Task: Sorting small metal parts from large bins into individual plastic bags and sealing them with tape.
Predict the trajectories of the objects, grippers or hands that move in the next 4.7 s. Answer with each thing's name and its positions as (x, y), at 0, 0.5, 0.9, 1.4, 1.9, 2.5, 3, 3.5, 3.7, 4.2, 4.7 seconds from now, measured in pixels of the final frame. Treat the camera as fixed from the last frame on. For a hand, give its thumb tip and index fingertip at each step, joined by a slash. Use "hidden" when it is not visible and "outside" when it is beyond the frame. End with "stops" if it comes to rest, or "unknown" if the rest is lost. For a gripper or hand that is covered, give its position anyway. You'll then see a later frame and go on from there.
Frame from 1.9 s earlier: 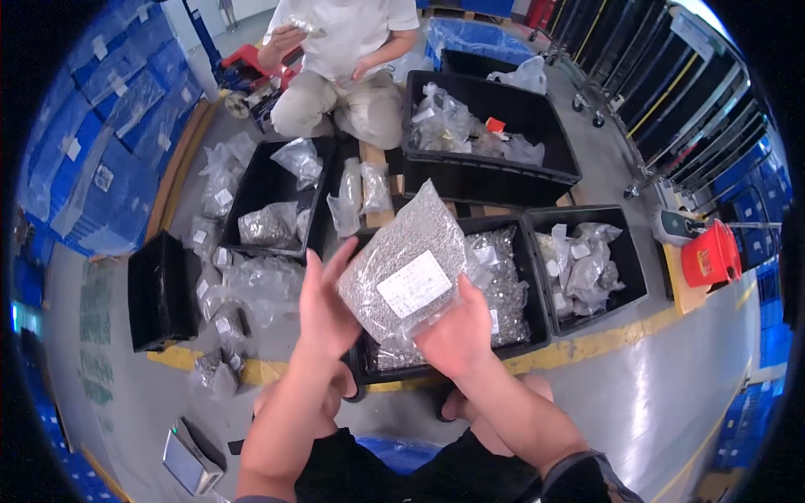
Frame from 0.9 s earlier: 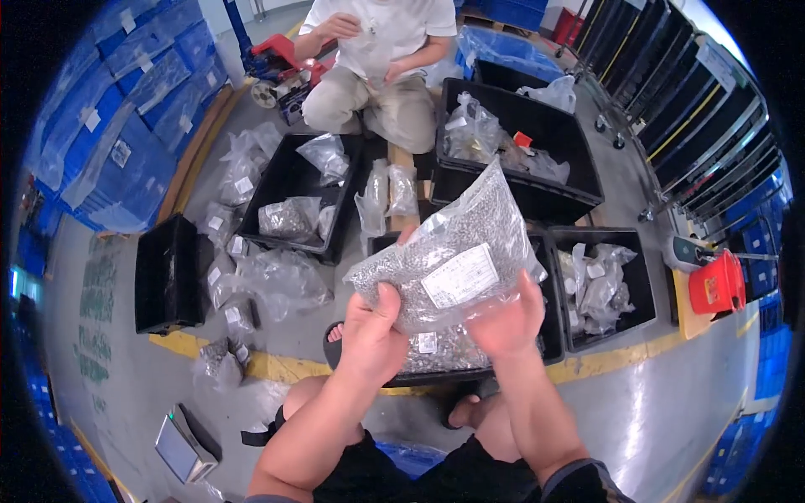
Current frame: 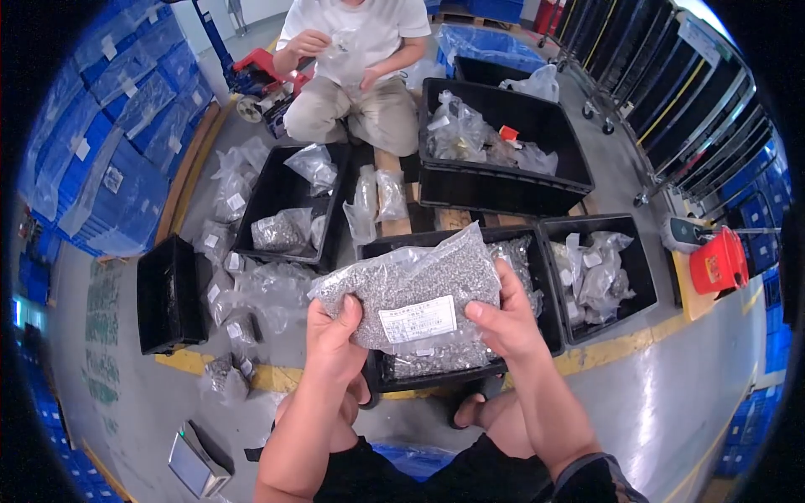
large labelled bag of small metal parts: (413, 297) (450, 286) (441, 282) (447, 282) (418, 285) (462, 287) (478, 286) (453, 291) (429, 292) (419, 293) (424, 303)
left hand: (345, 298)/(361, 273) (432, 290)/(436, 277) (427, 289)/(421, 265) (424, 298)/(422, 267) (397, 294)/(394, 273) (429, 288)/(434, 281) (457, 292)/(458, 286) (415, 287)/(424, 282) (393, 287)/(404, 278) (378, 277)/(398, 272) (371, 290)/(387, 287)
right hand: (468, 309)/(469, 273) (489, 281)/(480, 261) (477, 265)/(462, 265) (471, 260)/(437, 264) (437, 270)/(412, 276) (471, 270)/(484, 250) (495, 257)/(498, 249) (493, 256)/(486, 258) (472, 261)/(468, 261) (459, 276)/(446, 263) (464, 289)/(450, 278)

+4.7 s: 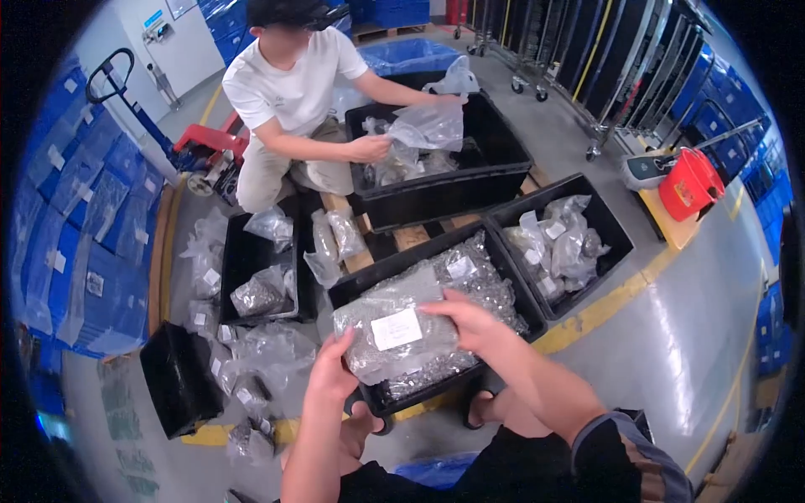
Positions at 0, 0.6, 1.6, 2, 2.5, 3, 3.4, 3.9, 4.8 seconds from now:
large labelled bag of small metal parts: (394, 327) (402, 331) (379, 342) (393, 375) (377, 369) (310, 368) (293, 390) (310, 400) (310, 400)
left hand: (342, 329)/(358, 321) (315, 321)/(370, 315) (331, 331)/(350, 324) (360, 364)/(371, 365) (358, 369)/(360, 362) (296, 368)/(297, 358) (289, 386)/(285, 378) (330, 410)/(309, 403) (316, 424)/(310, 409)
right hand: (421, 306)/(409, 298) (450, 286)/(422, 297) (386, 321)/(377, 320) (397, 366)/(388, 358) (391, 356)/(390, 346) (345, 349)/(345, 341) (357, 353)/(352, 340) (383, 331)/(385, 321) (425, 344)/(416, 332)

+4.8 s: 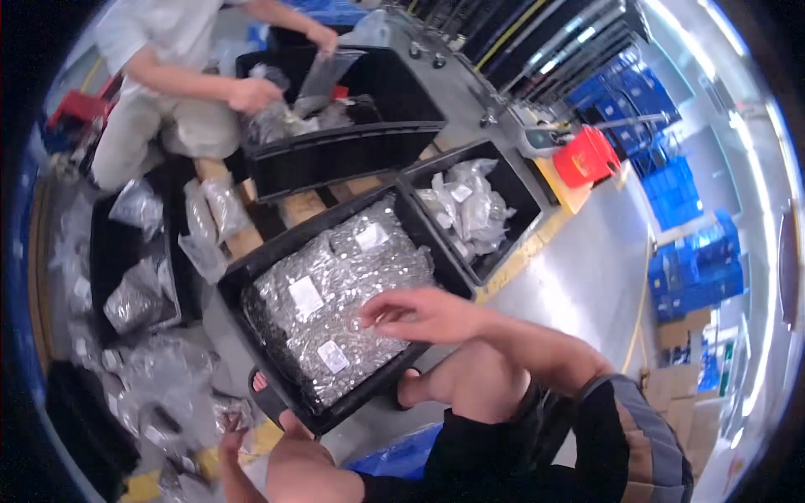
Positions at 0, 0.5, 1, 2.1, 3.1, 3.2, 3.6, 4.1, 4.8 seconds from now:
large labelled bag of tiny silver parts: (479, 214) (504, 214) (513, 220) (361, 409) (333, 401) (334, 393) (302, 385) (274, 392) (246, 404)
left hand: (249, 430)/(236, 414) (224, 426)/(216, 407) (346, 397)/(344, 385) (339, 439)/(328, 393) (342, 386)/(387, 395) (346, 380)/(375, 382) (214, 380)/(223, 350) (266, 408)/(271, 393) (255, 412)/(236, 424)
right hand: (386, 331)/(368, 316) (487, 233)/(496, 214) (519, 213)/(528, 216) (433, 341)/(383, 299) (384, 398)/(344, 370) (381, 393)/(346, 364) (359, 374)/(335, 339) (263, 389)/(254, 369) (245, 380)/(238, 360)

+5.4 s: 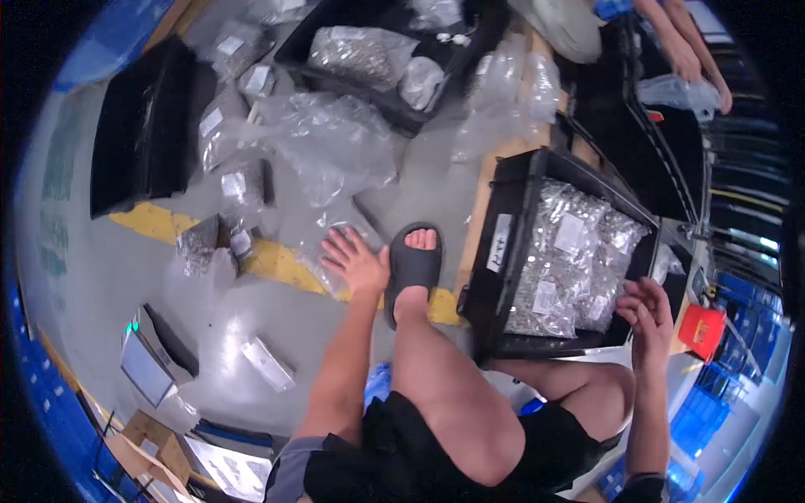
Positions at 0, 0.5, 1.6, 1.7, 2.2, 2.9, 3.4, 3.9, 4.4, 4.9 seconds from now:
small clear bag of metal parts: hidden (661, 302) (655, 302) (673, 311) (749, 401) hidden outside (606, 483) (592, 470) (585, 458)
left hand: (382, 247)/(344, 230) (317, 254)/(298, 222) (575, 346)/(569, 321) (580, 347)/(585, 315) (714, 398)/(736, 356) (693, 496)/(714, 458) (647, 485)/(689, 477) (581, 421)/(577, 414) (586, 456)/(582, 435) (580, 447)/(577, 429)
right hand: (639, 303)/(642, 277) (639, 348)/(643, 340) (648, 304)/(647, 302) (672, 304)/(670, 302) (760, 390)/(754, 379) unknown

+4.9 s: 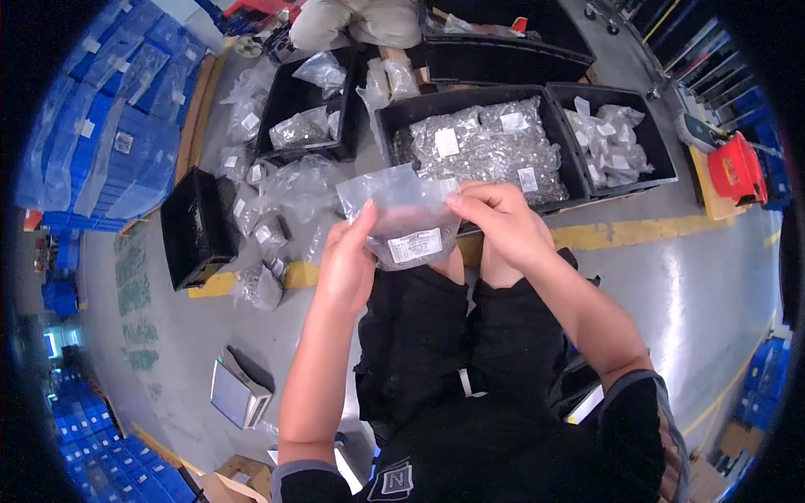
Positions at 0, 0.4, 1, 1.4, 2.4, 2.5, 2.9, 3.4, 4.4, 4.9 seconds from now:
small clear bag of metal parts: (405, 221) (402, 222) (396, 256) (402, 282) (403, 286) (403, 287) (400, 285) (402, 285) (411, 275) (416, 275)
left hand: (368, 203)/(398, 210) (355, 209)/(373, 210) (342, 266)/(344, 289) (365, 315)/(348, 313) (396, 320)/(384, 314) (394, 320)/(383, 312) (389, 331)/(389, 321) (385, 306)/(378, 308) (403, 309)/(395, 248) (400, 289)/(398, 251)
right hand: (452, 204)/(447, 216) (450, 208)/(444, 216) (444, 251)/(453, 260) (441, 291)/(464, 297) (439, 305)/(447, 297) (434, 301)/(446, 296) (436, 300)/(446, 291) (436, 303)/(441, 292) (419, 268)/(425, 257) (431, 281)/(429, 266)

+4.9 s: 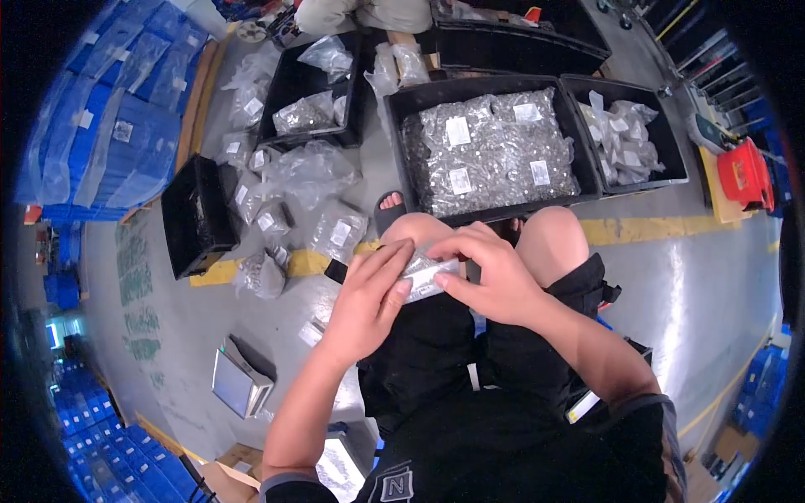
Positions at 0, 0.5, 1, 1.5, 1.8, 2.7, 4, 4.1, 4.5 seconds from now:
small clear bag of metal parts: (428, 272) (432, 280) (419, 278) (370, 281) (351, 295) (380, 298) (457, 300) (470, 284) (491, 246)
red tape dispenser with yellowish tape roll: (606, 302) (606, 302) (606, 302) (607, 295) (592, 304) (637, 261) (589, 268) (605, 271) (608, 281)
left hand: (410, 286)/(408, 245) (421, 298)/(423, 269) (402, 284)/(404, 267) (356, 288)/(353, 272) (334, 307)/(334, 292) (371, 303)/(355, 295) (450, 313)/(437, 270) (468, 288)/(460, 246) (491, 258)/(480, 240)
right hand: (443, 279)/(442, 262) (451, 288)/(459, 280) (436, 277)/(446, 262) (589, 287)/(592, 286) (580, 300)/(580, 299) (635, 285)/(644, 245) (592, 298)/(604, 241) (604, 300)/(616, 246) (610, 304)/(618, 253)

